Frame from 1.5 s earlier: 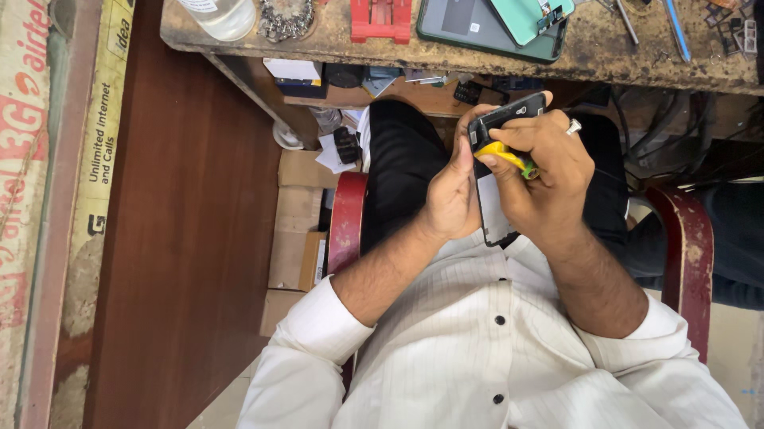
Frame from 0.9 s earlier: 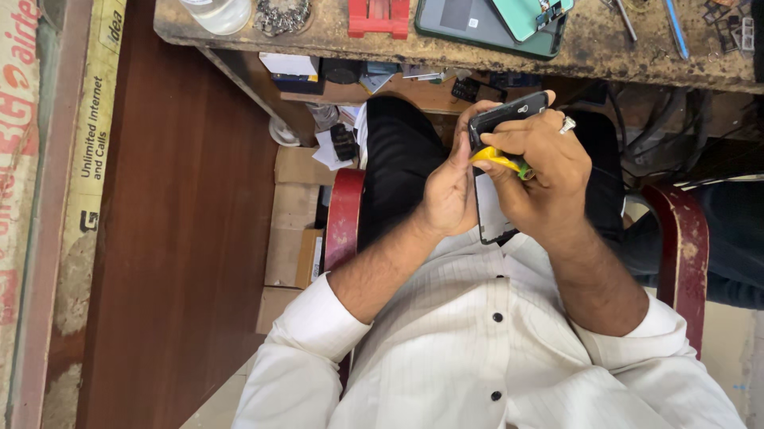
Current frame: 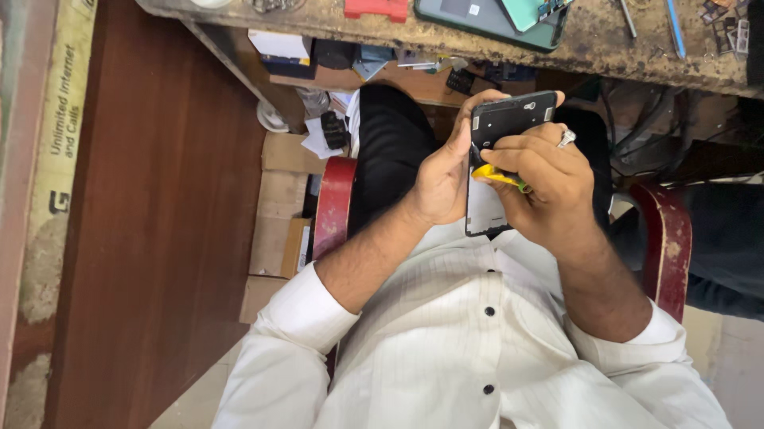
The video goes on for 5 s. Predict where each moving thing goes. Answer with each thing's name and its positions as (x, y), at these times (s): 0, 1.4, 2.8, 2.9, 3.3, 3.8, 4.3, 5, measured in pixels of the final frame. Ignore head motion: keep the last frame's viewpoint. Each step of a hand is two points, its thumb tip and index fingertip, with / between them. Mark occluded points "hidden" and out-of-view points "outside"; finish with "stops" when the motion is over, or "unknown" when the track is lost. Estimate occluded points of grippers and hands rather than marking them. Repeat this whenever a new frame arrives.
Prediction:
yellow glue tube: (495, 176) (494, 199) (480, 227) (479, 227) (477, 235) (477, 244) (506, 232) (543, 126)
left hand: (460, 120)/(497, 104) (462, 117)/(508, 96) (446, 102)/(491, 76) (446, 101)/(493, 73) (444, 99)/(491, 70) (444, 100)/(494, 71) (439, 95)/(489, 74) (443, 113)/(493, 98)
right hand: (485, 176)/(488, 155) (491, 198)/(488, 180) (479, 230)/(471, 210) (477, 230)/(469, 211) (471, 239)/(467, 220) (478, 251)/(465, 232) (500, 230)/(495, 211) (517, 122)/(539, 106)

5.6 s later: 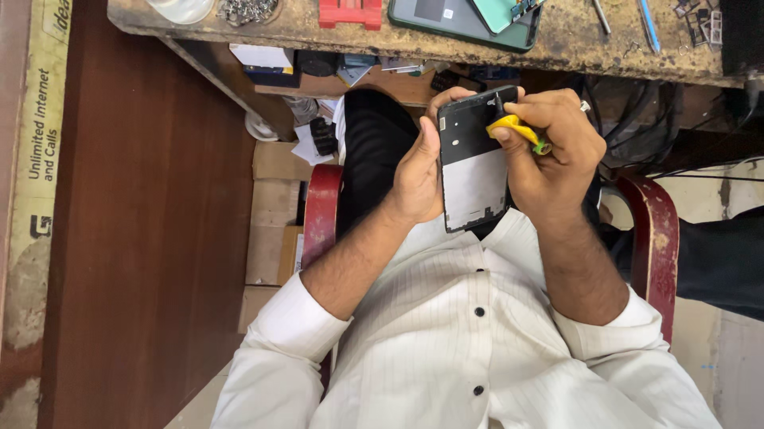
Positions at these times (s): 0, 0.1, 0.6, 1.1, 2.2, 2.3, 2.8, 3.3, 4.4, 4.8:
right hand: (491, 122)/(513, 108) (492, 123)/(513, 109) (500, 118)/(520, 106) (505, 115)/(526, 105) (504, 112)/(527, 103) (504, 112)/(526, 105) (505, 119)/(523, 112) (501, 120)/(520, 113) (495, 131)/(516, 124) (494, 134)/(513, 127)

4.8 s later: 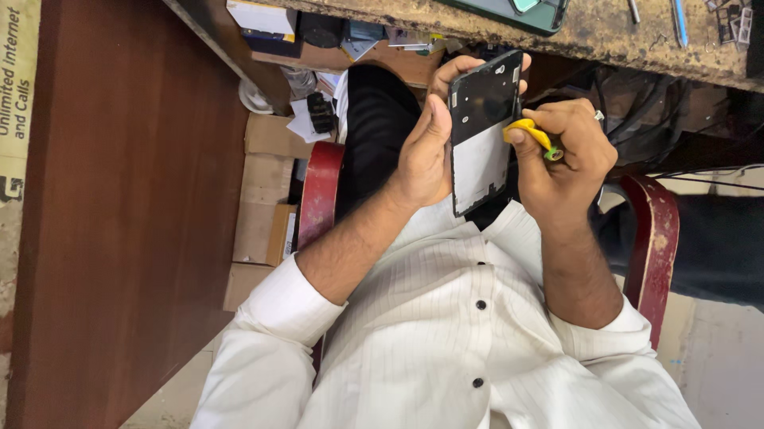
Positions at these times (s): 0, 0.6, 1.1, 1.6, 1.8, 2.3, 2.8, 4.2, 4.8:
black and silver phone frame: (483, 132) (480, 129) (477, 124) (473, 120) (472, 119) (467, 113) hidden (460, 109) (460, 108)
yellow glue tube: (531, 130) (526, 136) (523, 140) (520, 146) (520, 147) (515, 151) (514, 155) (513, 168) (514, 174)
left hand: (431, 98)/(480, 71) (428, 96)/(476, 69) (424, 92)/(471, 66) (420, 88)/(465, 61) (417, 88)/(462, 59) (408, 86)/(454, 59) unknown
right hand: (508, 124)/(530, 118) (502, 131)/(525, 123) (500, 136)/(520, 128) (496, 142)/(518, 133) (496, 143)/(516, 135) (491, 148)/(510, 137) (491, 152)/(509, 142) (490, 165)/(507, 157) (491, 171)/(507, 162)

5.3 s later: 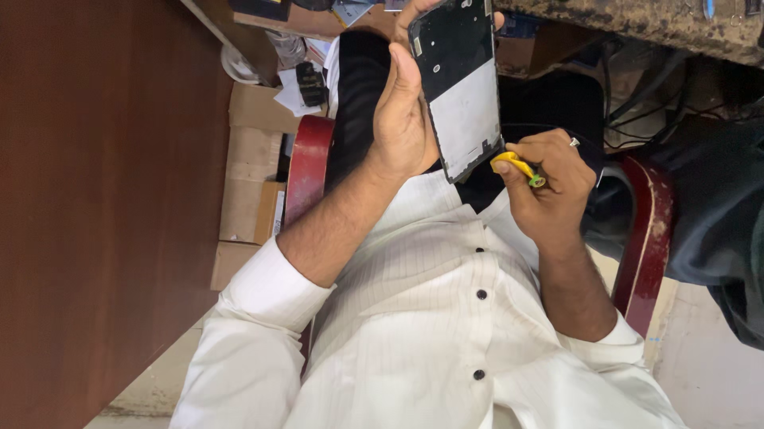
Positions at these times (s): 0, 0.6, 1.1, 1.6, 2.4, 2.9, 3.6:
yellow glue tube: (517, 162) (516, 166) (519, 168) (515, 168) (508, 167) (500, 171) (486, 183)
left hand: (390, 48)/(439, 14) (387, 47)/(438, 16) (384, 46)/(436, 13) (383, 49)/(437, 18) (398, 71)/(444, 22) stops
right hand: (492, 159)/(512, 149) (492, 161)/(511, 153) (494, 164)/(512, 156) (491, 164)/(508, 156) (487, 162)/(499, 158) (479, 169)/(494, 161) (467, 179)/(480, 173)

